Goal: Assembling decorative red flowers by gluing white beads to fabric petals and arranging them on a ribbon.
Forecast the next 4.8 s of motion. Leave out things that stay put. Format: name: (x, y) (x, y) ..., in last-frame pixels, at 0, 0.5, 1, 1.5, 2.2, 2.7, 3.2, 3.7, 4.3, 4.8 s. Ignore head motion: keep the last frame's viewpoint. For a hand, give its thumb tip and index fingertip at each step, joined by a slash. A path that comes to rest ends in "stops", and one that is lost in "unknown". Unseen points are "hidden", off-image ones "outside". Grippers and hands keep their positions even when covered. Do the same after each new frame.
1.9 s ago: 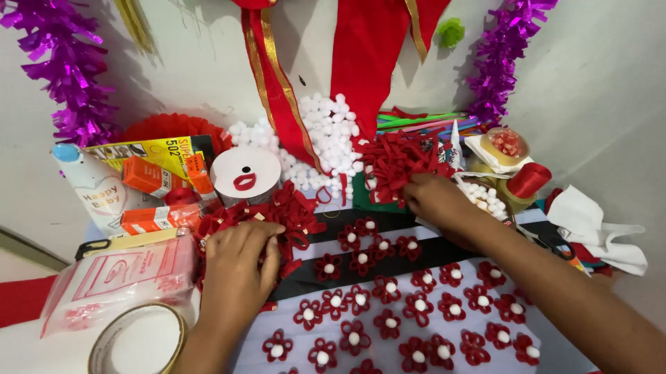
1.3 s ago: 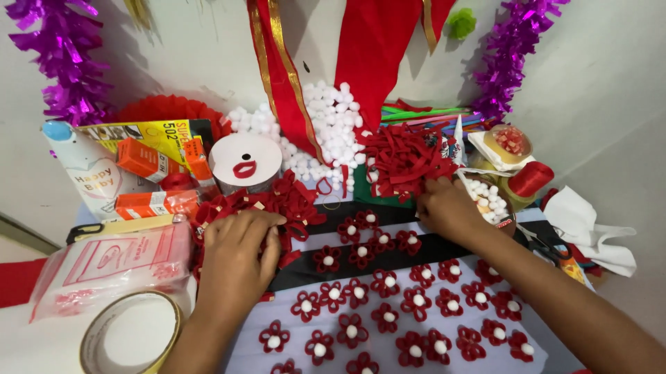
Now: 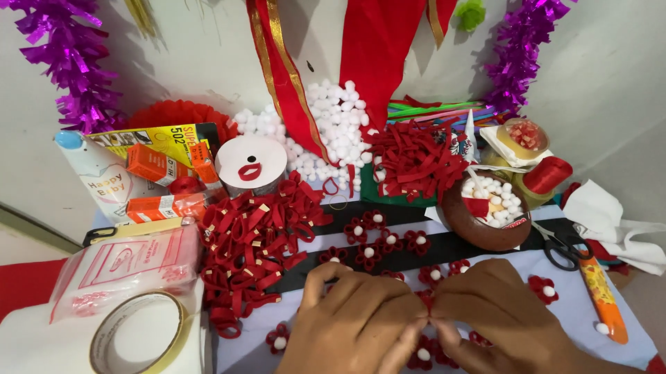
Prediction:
red fabric loop petal: (425, 300) (426, 209) (410, 210) stops
left hand: (416, 311)/(416, 311) (316, 264)/(319, 249) (307, 260)/(312, 251) stops
right hand: (439, 320)/(433, 314) (429, 207)/(428, 211) (416, 212)/(409, 212) (411, 215)/(407, 212) (421, 194)/(417, 193) (406, 215)/(404, 210) (408, 216)/(405, 213) (422, 197)/(415, 196) (409, 190)/(404, 178) (418, 192)/(416, 185)

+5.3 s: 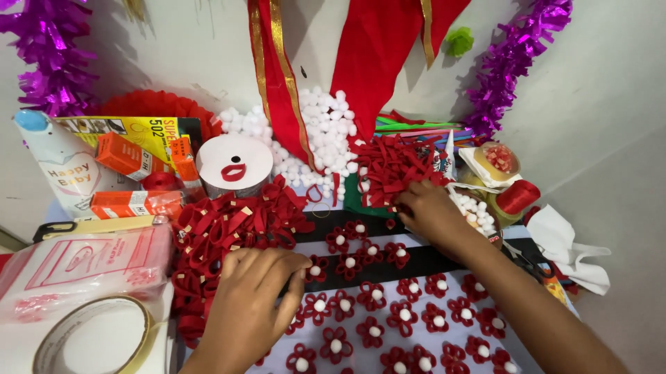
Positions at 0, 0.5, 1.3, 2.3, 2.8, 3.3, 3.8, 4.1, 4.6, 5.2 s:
red fabric loop petal: hidden hidden (390, 247) (355, 321) (346, 318) (352, 320) (349, 320) (357, 317) (357, 313) (385, 314)
left hand: (301, 273)/(305, 267) (302, 274)/(309, 264) (311, 279)/(315, 266) (345, 334)/(353, 318) (341, 320)/(345, 317) (344, 323)/(350, 314) (344, 319)/(350, 313) (346, 323)/(353, 304) (344, 317)/(351, 308) (339, 317)/(348, 298)
right hand: (400, 215)/(396, 200) (407, 202)/(405, 202) (403, 246)/(388, 235) (362, 331)/(361, 312) (351, 333)/(355, 305) (356, 326)/(355, 315) (359, 342)/(357, 320) (363, 321)/(364, 314) (364, 321)/(366, 313) (383, 317)/(382, 308)

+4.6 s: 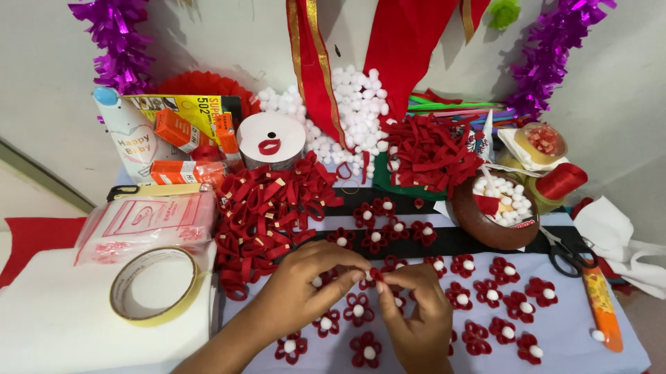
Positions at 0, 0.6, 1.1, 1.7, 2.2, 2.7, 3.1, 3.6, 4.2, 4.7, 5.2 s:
red fabric loop petal: (375, 275) (404, 281) (416, 199) hidden hidden hidden hidden hidden hidden (418, 200) (418, 200)
left hand: (361, 275)/(369, 269) (358, 277)/(367, 260) (348, 263)/(358, 259) (349, 260)/(359, 255) (348, 260)/(358, 256) (350, 264)/(357, 259) stops
right hand: (381, 284)/(384, 278) (401, 284)/(400, 275) (415, 199)/(416, 199) (417, 202)/(409, 199) (410, 199)/(406, 204) (408, 202)/(406, 202) (411, 197)/(414, 201) (411, 198)/(410, 201) (414, 199)/(411, 201) (426, 178)/(414, 182) (419, 198)/(414, 197)

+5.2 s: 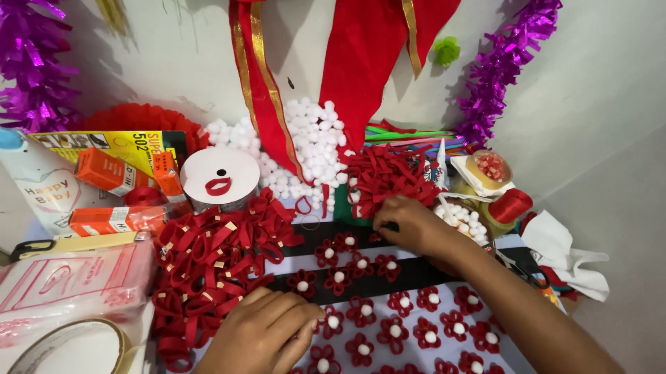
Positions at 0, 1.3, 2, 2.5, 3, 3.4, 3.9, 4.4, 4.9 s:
red fabric loop petal: hidden hidden hidden hidden (337, 295) (324, 315) (321, 322) (331, 332) (330, 325)
left hand: (312, 319)/(315, 317) (314, 321)/(316, 320) (312, 323)/(318, 318) (314, 321)/(319, 317) (316, 325)/(324, 303) (317, 328)/(325, 305) (321, 327)/(325, 324) (327, 339)/(328, 337) (326, 332)/(328, 326)
right hand: (380, 232)/(375, 231) (386, 206)/(393, 211) (377, 217)/(379, 207) (386, 220)/(389, 213) (339, 306)/(338, 287) (319, 322)/(325, 307) (341, 334)/(319, 324) (337, 343)/(330, 327) (339, 327)/(337, 316)

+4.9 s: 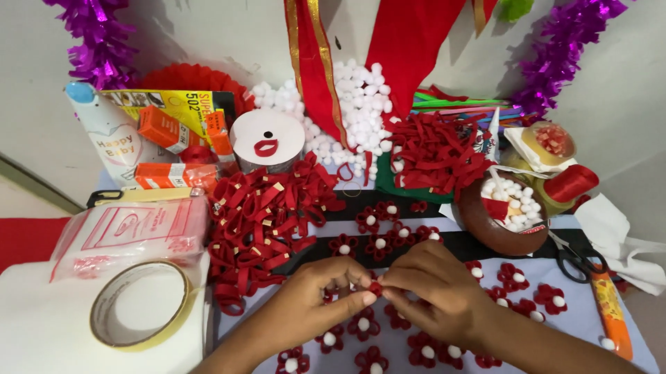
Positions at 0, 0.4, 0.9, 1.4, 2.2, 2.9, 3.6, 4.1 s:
red fabric loop petal: (376, 288) (374, 289) (375, 290) (406, 262) (428, 227) (437, 213) (429, 210) (427, 210)
left hand: (372, 294)/(373, 289) (371, 296)/(372, 287) (373, 297)/(373, 289) (364, 271)/(370, 271) (357, 267)/(363, 271) stops
right hand: (384, 291)/(383, 280) (386, 293)/(381, 284) (384, 296)/(383, 289) (407, 269)/(405, 266) (438, 212)/(436, 212) (442, 219)/(440, 216) (428, 217)/(427, 213) (427, 216)/(425, 213)

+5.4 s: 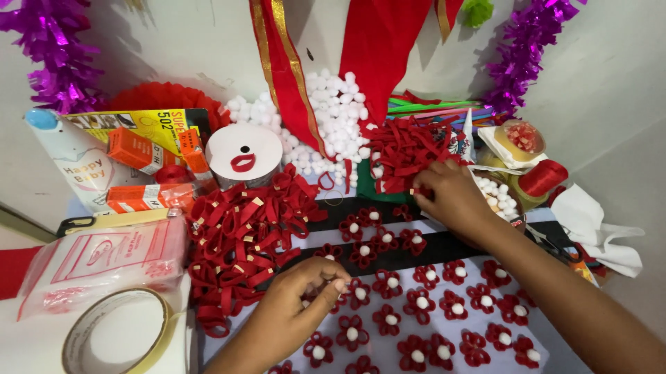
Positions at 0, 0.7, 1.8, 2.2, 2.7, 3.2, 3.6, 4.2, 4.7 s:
red fabric loop petal: (416, 190) (371, 307) (357, 303) (362, 309) (414, 216) (398, 223) (396, 223) (399, 221) (401, 219)
left hand: (341, 282)/(348, 283) (372, 313)/(363, 291) (362, 311)/(358, 297) (366, 317)/(364, 300) (340, 292)/(342, 272) (339, 291)/(341, 273) (341, 291)/(344, 277) stops
right hand: (415, 195)/(416, 189) (377, 305)/(375, 298) (365, 313)/(361, 303) (365, 315)/(370, 315) (415, 224)/(411, 221) (396, 224)/(396, 223) (396, 225)/(396, 223) (397, 222)/(401, 221) (400, 220)/(403, 218)

